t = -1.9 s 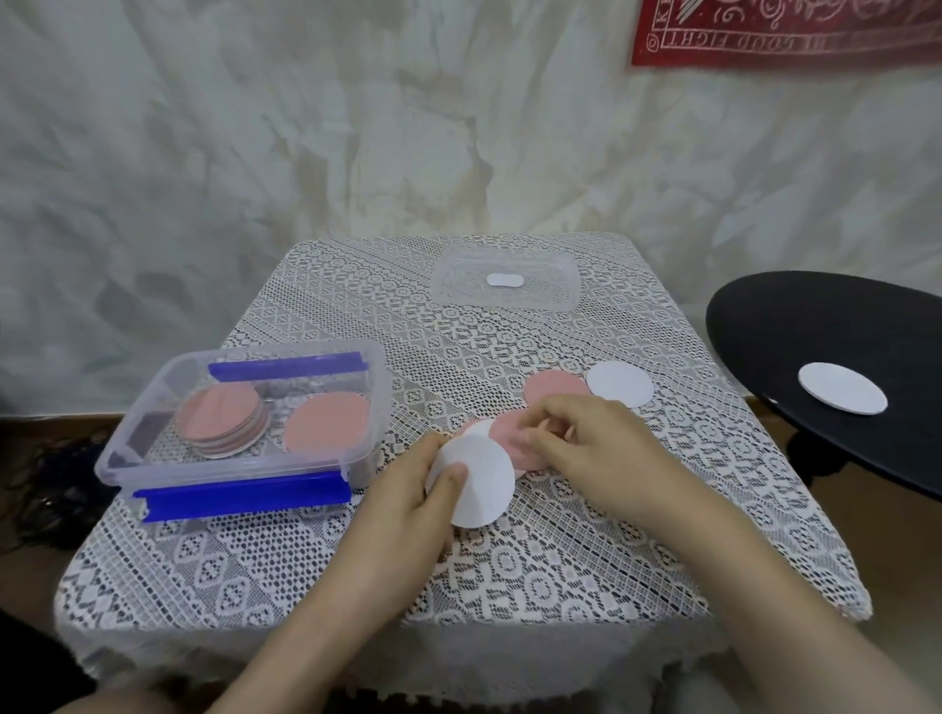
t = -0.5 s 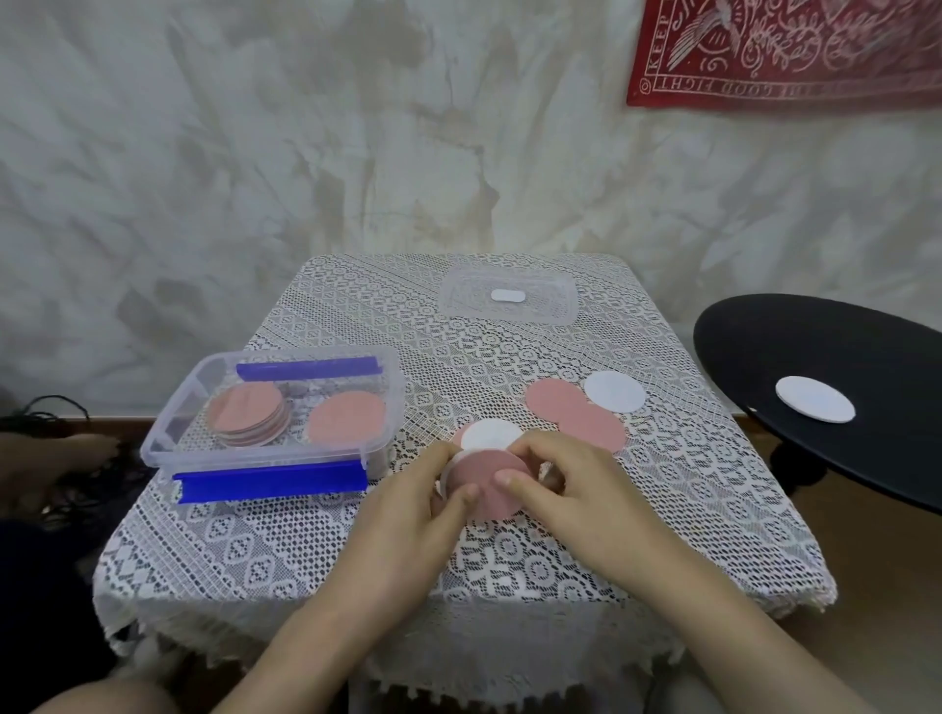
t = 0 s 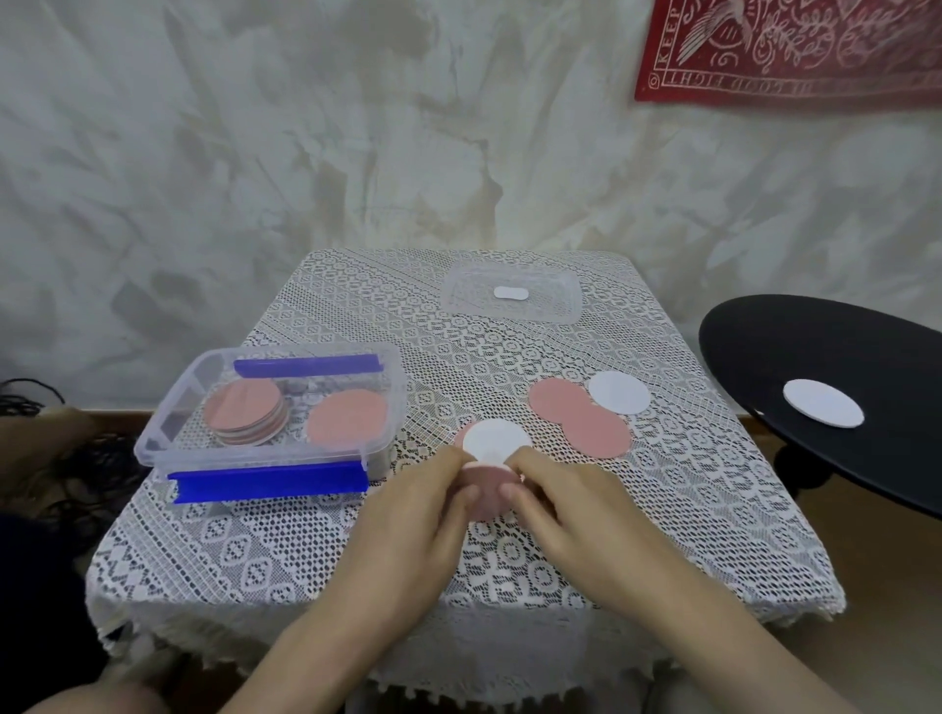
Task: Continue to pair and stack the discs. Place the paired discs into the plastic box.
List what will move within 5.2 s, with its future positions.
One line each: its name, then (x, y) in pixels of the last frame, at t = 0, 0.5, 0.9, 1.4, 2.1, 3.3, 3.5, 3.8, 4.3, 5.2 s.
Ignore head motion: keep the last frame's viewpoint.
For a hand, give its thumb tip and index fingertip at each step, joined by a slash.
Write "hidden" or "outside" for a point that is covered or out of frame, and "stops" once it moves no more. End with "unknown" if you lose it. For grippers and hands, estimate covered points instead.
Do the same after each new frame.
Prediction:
white disc: (484, 481) (445, 462) (340, 438) hidden hidden hidden hidden hidden hidden hidden
pink disc: (486, 492) (446, 468) (348, 443) (253, 401) (241, 407) stops
white disc: (618, 392) (618, 392) (618, 392) (618, 392) (618, 392) (618, 392) (618, 392) (618, 392) (618, 392) (575, 410)
left hand: (478, 491)/(489, 487) (442, 465)/(440, 474) (339, 433)/(348, 423) (180, 417)/(188, 390) (165, 414)/(158, 373) (342, 379)/(328, 370) (449, 367)/(430, 353) (538, 415)/(522, 407) (534, 430)/(522, 414) (516, 456)/(514, 437)
right hand: (499, 487)/(509, 501) (471, 462)/(463, 459) (380, 431)/(368, 431) (271, 381)/(265, 381) (217, 444)/(250, 398) (373, 371)/(395, 352) (485, 372)/(499, 352) (592, 406)/(588, 382) (600, 405)/(598, 390) (560, 418)/(581, 384)

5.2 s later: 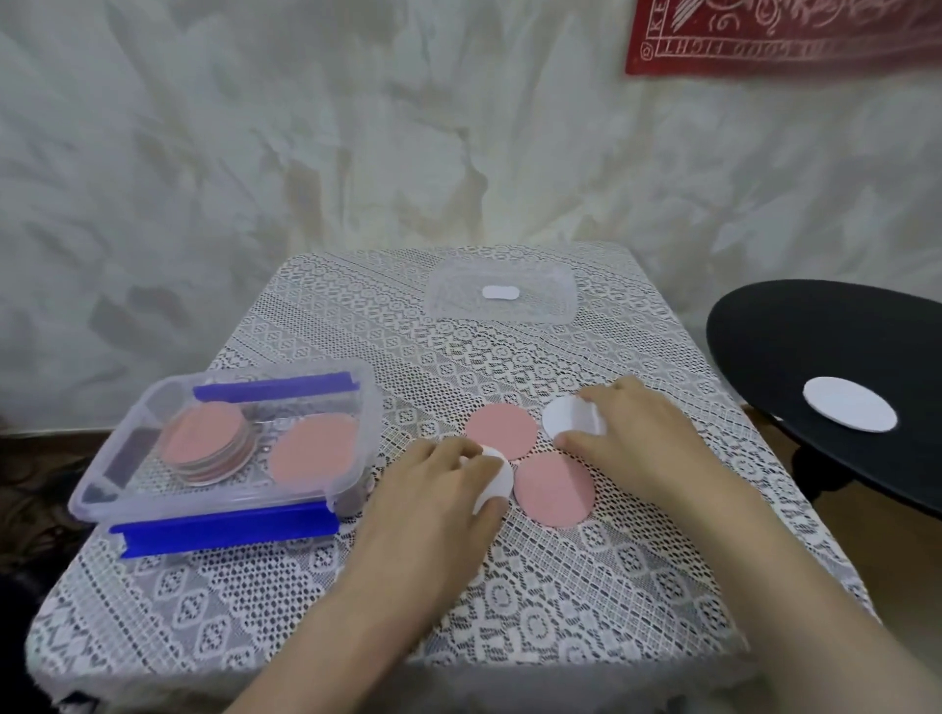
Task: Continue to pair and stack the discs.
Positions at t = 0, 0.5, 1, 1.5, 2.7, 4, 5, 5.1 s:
white disc: (573, 420) (581, 405) (481, 500) (463, 521) (441, 519) (483, 486) stops
pink disc: (443, 476) (443, 476) (443, 476) (443, 476) (465, 468) (484, 503) stops
left hand: (503, 484)/(503, 460) (507, 496)/(503, 441) (458, 479)/(459, 491) (439, 488)/(443, 504) (426, 507)/(449, 491) (482, 495)/(491, 473) (474, 501)/(468, 501) (474, 503)/(466, 506)
right hand: (555, 433)/(578, 393) (587, 394)/(584, 382) (522, 448)/(529, 474) (499, 486)/(508, 455) (466, 476)/(497, 479) (511, 487)/(511, 492) (502, 500)/(511, 510) (500, 502)/(509, 512)

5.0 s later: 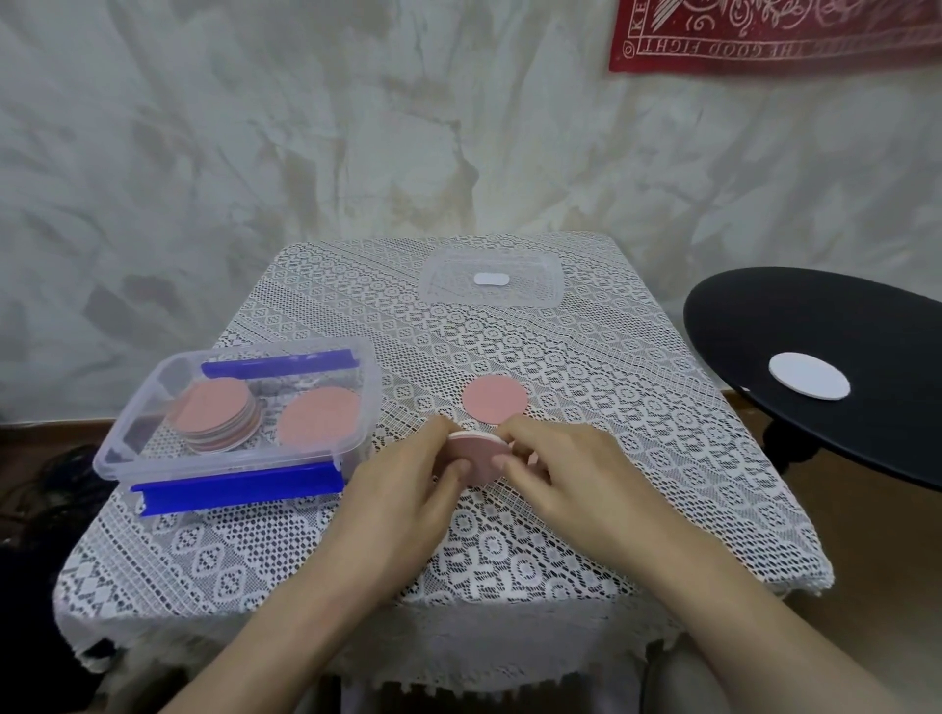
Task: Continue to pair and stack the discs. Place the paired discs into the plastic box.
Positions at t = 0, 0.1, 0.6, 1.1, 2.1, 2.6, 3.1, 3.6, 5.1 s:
white disc: (475, 448) (476, 449) (400, 421) hidden hidden hidden hidden hidden hidden
pink disc: (475, 461) (476, 462) (400, 427) (204, 401) (195, 409) (196, 402) (201, 401) stops
pink disc: (495, 399) (495, 399) (495, 399) (495, 399) (495, 399) (495, 399) (495, 399) (495, 399) (490, 446)
pink disc: (536, 456) (536, 456) (536, 456) (536, 456) (536, 456) (536, 456) (536, 456) (536, 456) (489, 449)
left hand: (469, 459)/(464, 459) (469, 461)/(461, 464) (403, 424)/(402, 414) (182, 410)/(174, 381) (122, 411)/(127, 369) (142, 421)/(143, 381) (266, 388)/(251, 350) (508, 404)/(484, 382) (463, 420)/(484, 425)
right hand: (494, 458)/(502, 467) (493, 459)/(501, 469) (433, 420)/(420, 398) (241, 387)/(237, 377) (206, 425)/(211, 398) (218, 404)/(215, 390) (297, 369)/(320, 358) (524, 395)/(532, 372) (499, 438)/(500, 434)

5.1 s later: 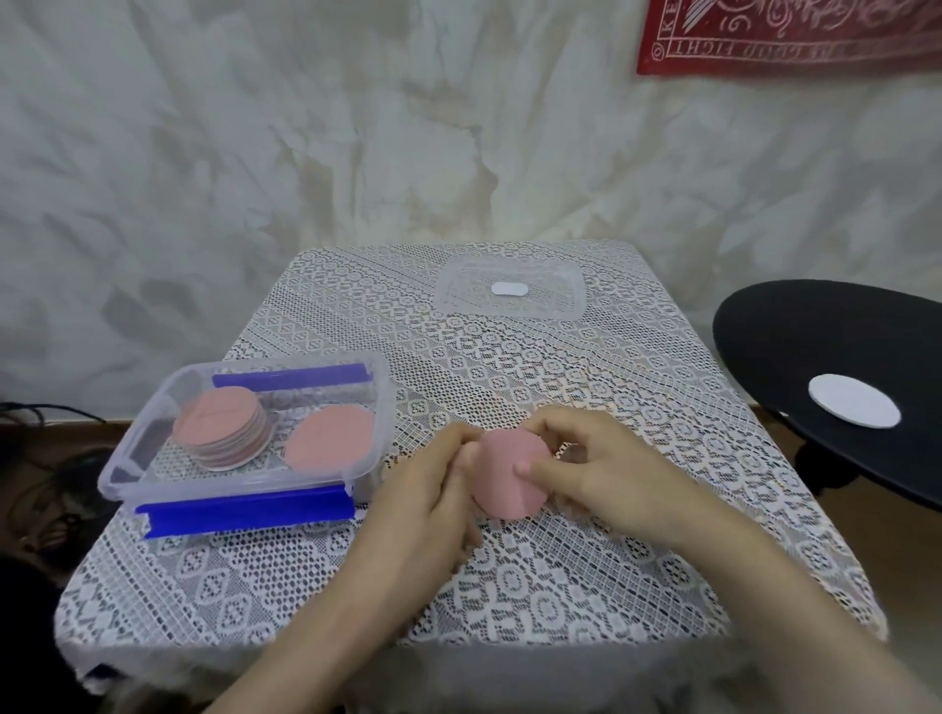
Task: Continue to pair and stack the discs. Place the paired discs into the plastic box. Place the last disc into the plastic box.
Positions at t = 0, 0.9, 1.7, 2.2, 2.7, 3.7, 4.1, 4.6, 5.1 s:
pink disc: (509, 473) (338, 499) (89, 426) (75, 414) (308, 480) stops
pink disc: (509, 477) (372, 487) (201, 422) (208, 418) hidden hidden hidden hidden hidden
thick white disc: (854, 400) (854, 400) (854, 400) (854, 400) (854, 400) (854, 400) (854, 400) (854, 400) (839, 422)
clear plastic box with blue clips: (258, 439) (258, 439) (258, 439) (258, 439) (233, 443) (437, 460) (383, 513) stops
left hand: (482, 446)/(505, 452) (354, 484)/(371, 454) (112, 448)/(125, 417) (104, 449)/(122, 408) (152, 437)/(131, 383) (425, 406)/(399, 351) (630, 377)/(587, 325) (862, 398)/(823, 362) (846, 440)/(812, 427)
right hand: (520, 465)/(520, 460) (400, 472)/(394, 472) (215, 396)/(210, 386) (206, 438)/(215, 399) (340, 407)/(354, 359) (508, 406)/(517, 374) (659, 385)/(659, 367) (903, 434)/(869, 396) (853, 424)/(842, 407)

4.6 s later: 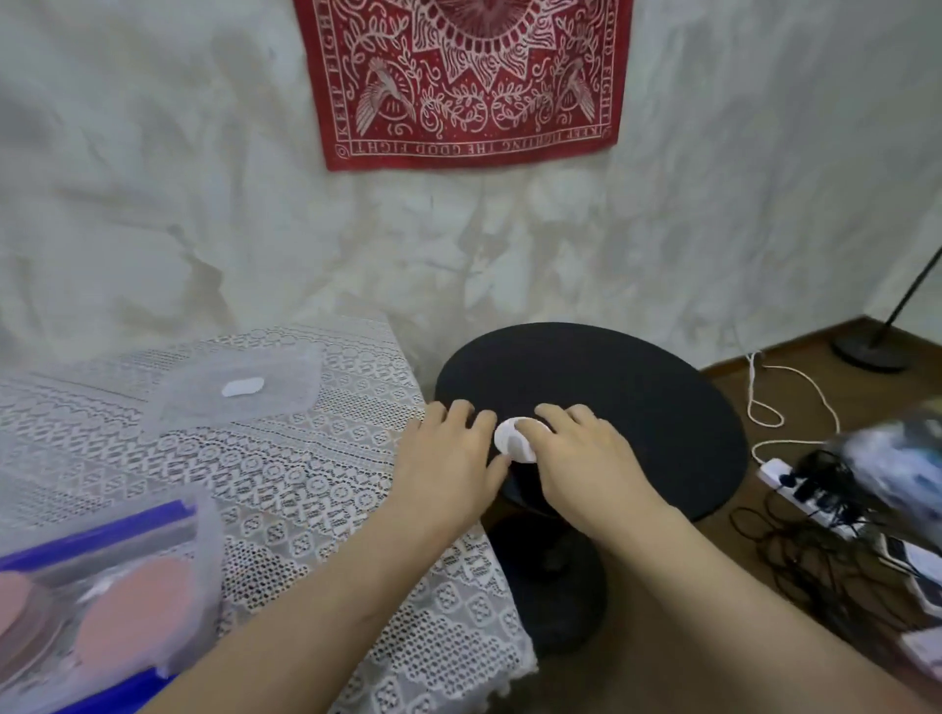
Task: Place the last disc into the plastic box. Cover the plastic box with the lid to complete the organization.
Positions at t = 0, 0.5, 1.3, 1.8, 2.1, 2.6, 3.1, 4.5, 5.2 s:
thick white disc: (517, 439) (510, 465) (275, 668) outside outside outside outside (73, 607) (73, 607)
clear plastic box with blue clips: (88, 611) (88, 611) (88, 611) (88, 611) (88, 611) (88, 611) (88, 611) (211, 579) (242, 593)
left hand: (508, 447)/(488, 417) (504, 486)/(490, 475) outside/(244, 683) outside outside outside outside outside (39, 524)/(22, 497)
right hand: (550, 464)/(529, 436) (511, 468)/(510, 451) (286, 651)/(259, 653) outside outside outside outside (233, 554)/(230, 495) (205, 502)/(254, 460)

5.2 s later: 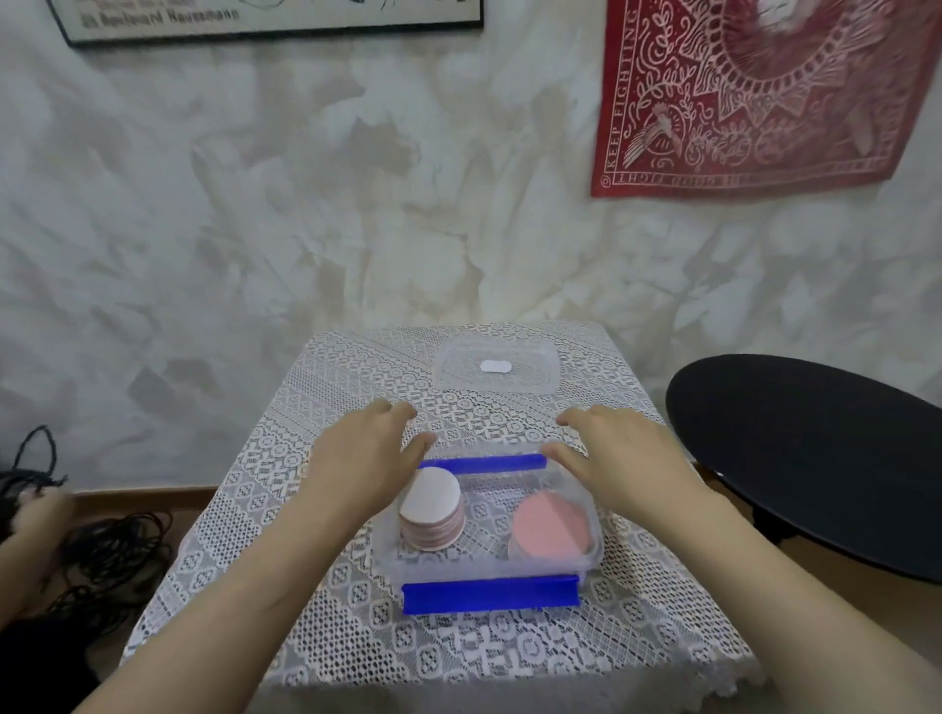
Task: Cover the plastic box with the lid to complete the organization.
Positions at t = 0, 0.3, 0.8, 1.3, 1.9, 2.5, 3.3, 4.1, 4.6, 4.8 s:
clear plastic box with blue clips: (489, 527) (489, 527) (489, 527) (489, 527) (489, 527) (489, 527) (489, 527) (452, 493) (460, 499) (465, 490)
clear plastic lid: (496, 365) (496, 365) (498, 351) (495, 347) (481, 390) (475, 499) (485, 510) (435, 475) (428, 466) (432, 462)
left hand: (434, 427)/(411, 408) (452, 386)/(429, 371) (466, 359)/(447, 353) (471, 364)/(437, 325) (399, 377)/(401, 389) (389, 483)/(379, 479) (427, 480)/(394, 436) (380, 430)/(375, 428) (384, 442)/(366, 425) (392, 419)/(374, 405)
right hand: (540, 438)/(557, 418) (527, 401)/(550, 390) (523, 369)/(541, 362) (528, 371)/(538, 331) (558, 380)/(571, 394) (591, 481)/(570, 483) (537, 476)/(543, 438) (506, 462)/(529, 441) (495, 435)/(490, 431) (493, 453)/(495, 441)

